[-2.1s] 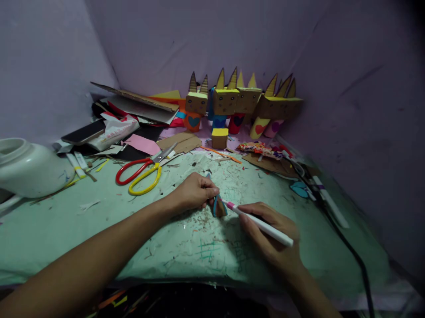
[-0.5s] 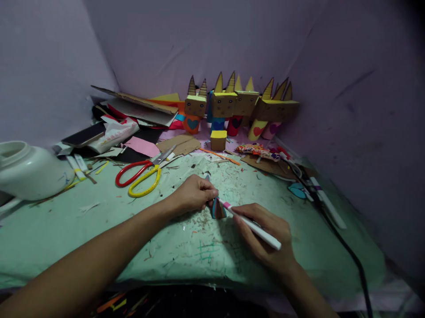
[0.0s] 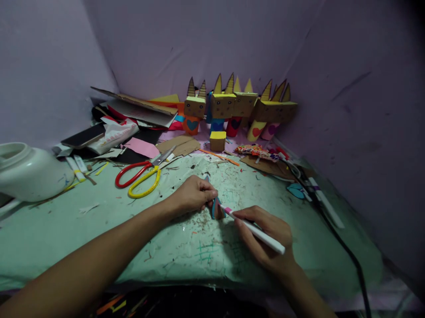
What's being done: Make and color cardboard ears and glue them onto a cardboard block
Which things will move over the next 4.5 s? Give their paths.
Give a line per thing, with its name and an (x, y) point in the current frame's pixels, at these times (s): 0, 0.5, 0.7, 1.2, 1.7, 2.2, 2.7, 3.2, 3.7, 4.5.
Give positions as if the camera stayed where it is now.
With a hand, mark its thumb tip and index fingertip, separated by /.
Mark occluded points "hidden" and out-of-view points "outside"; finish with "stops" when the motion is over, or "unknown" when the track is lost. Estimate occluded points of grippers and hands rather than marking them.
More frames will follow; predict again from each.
white marker with pink tip: (254, 230) (257, 232) (259, 231) (256, 231) (254, 235) (253, 236) (257, 234) (259, 229) (258, 231) (262, 237)
right hand: (241, 222)/(233, 219) (242, 223)/(235, 223) (243, 222)/(237, 221) (242, 222)/(236, 222) (239, 226)/(232, 227) (238, 228)/(231, 229) (239, 225)/(232, 226) (244, 222)/(237, 220) (244, 223)/(237, 222) (245, 226)/(238, 229)

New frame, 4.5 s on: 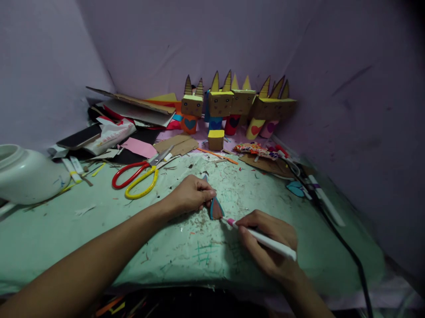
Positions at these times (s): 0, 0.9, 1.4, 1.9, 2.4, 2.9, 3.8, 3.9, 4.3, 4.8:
white marker with pink tip: (260, 238) (262, 237) (258, 236) (260, 240) (251, 236) (250, 237) (250, 238) (252, 236) (250, 237) (250, 226)
right hand: (243, 226)/(236, 229) (242, 226)/(236, 232) (242, 227)/(236, 228) (241, 228)/(237, 232) (236, 230)/(229, 226) (236, 229)/(228, 227) (233, 229)/(227, 232) (234, 228)/(227, 231) (233, 229)/(227, 231) (235, 220)/(228, 215)

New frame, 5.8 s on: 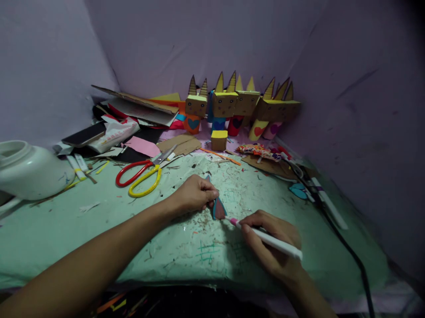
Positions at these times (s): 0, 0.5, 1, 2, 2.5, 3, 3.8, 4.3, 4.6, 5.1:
white marker with pink tip: (264, 237) (262, 234) (268, 225) (254, 237) (251, 239) (254, 240) (256, 238) (253, 241) stops
right hand: (245, 225)/(240, 229) (245, 224)/(239, 225) (251, 222)/(243, 217) (241, 232)/(233, 223) (238, 233)/(230, 225) (239, 233)/(232, 227) (242, 229)/(235, 225) (240, 236)/(231, 233) stops

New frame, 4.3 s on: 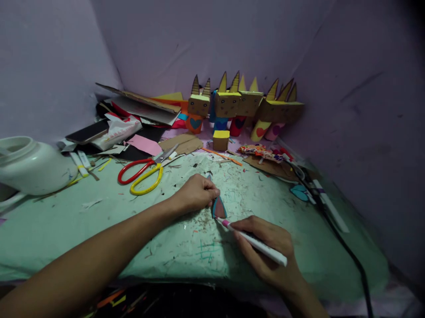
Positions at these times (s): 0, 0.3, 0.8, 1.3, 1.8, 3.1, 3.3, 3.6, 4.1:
white marker with pink tip: (253, 241) (254, 242) (251, 241) (251, 229) (250, 231) (259, 234) (257, 239) (253, 229) (250, 226)
right hand: (240, 236)/(232, 232) (239, 235)/(231, 230) (238, 236)/(230, 231) (238, 225)/(231, 216) (238, 226)/(229, 218) (243, 225)/(236, 222) (240, 228)/(234, 227) (240, 225)/(233, 217) (237, 224)/(231, 213)

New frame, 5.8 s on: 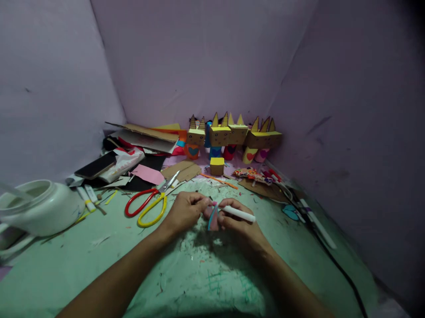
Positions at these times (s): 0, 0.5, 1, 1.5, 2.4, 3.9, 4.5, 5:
white marker with pink tip: (234, 212) (238, 206) (248, 213) (279, 252) (264, 252) (260, 261) (257, 260) (272, 238)
cardboard ear with blue border: (214, 220) (217, 211) (219, 215) (224, 234) (222, 239) (222, 236) (222, 237) (222, 225)
left hand: (210, 202)/(210, 212) (215, 211)/(212, 215) (216, 216)/(213, 221) (219, 233)/(218, 236) (216, 237)/(218, 242) (218, 236)/(220, 241) (217, 236)/(222, 240) (217, 225)/(218, 228)
right hand: (218, 218)/(220, 207) (223, 211)/(225, 199) (235, 208)/(231, 201) (259, 245)/(254, 240) (250, 246)/(241, 240) (246, 254)/(235, 246) (245, 258)/(234, 245) (259, 228)/(253, 224)

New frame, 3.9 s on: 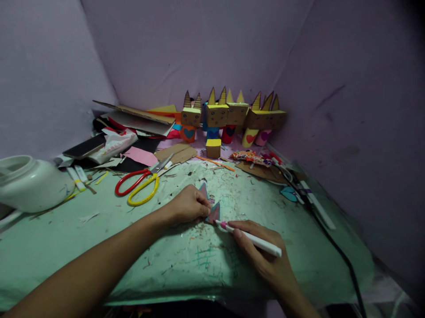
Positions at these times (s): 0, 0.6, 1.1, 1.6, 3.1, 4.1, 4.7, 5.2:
white marker with pink tip: (250, 238) (246, 236) (265, 215) (255, 225) (250, 233) (246, 234) (247, 231) (243, 234)
cardboard ear with blue border: (213, 215) (213, 215) (213, 204) stops
left hand: (208, 214)/(211, 219) (208, 214)/(212, 219) (208, 204)/(209, 207) (208, 205)/(209, 208) (207, 207)/(210, 211) stops
right hand: (236, 231)/(225, 223) (235, 234)/(223, 221) (251, 205)/(246, 202) (242, 220)/(238, 221) (236, 227)/(231, 226) (233, 230)/(227, 227) (234, 227)/(228, 223) (232, 232)/(226, 226)

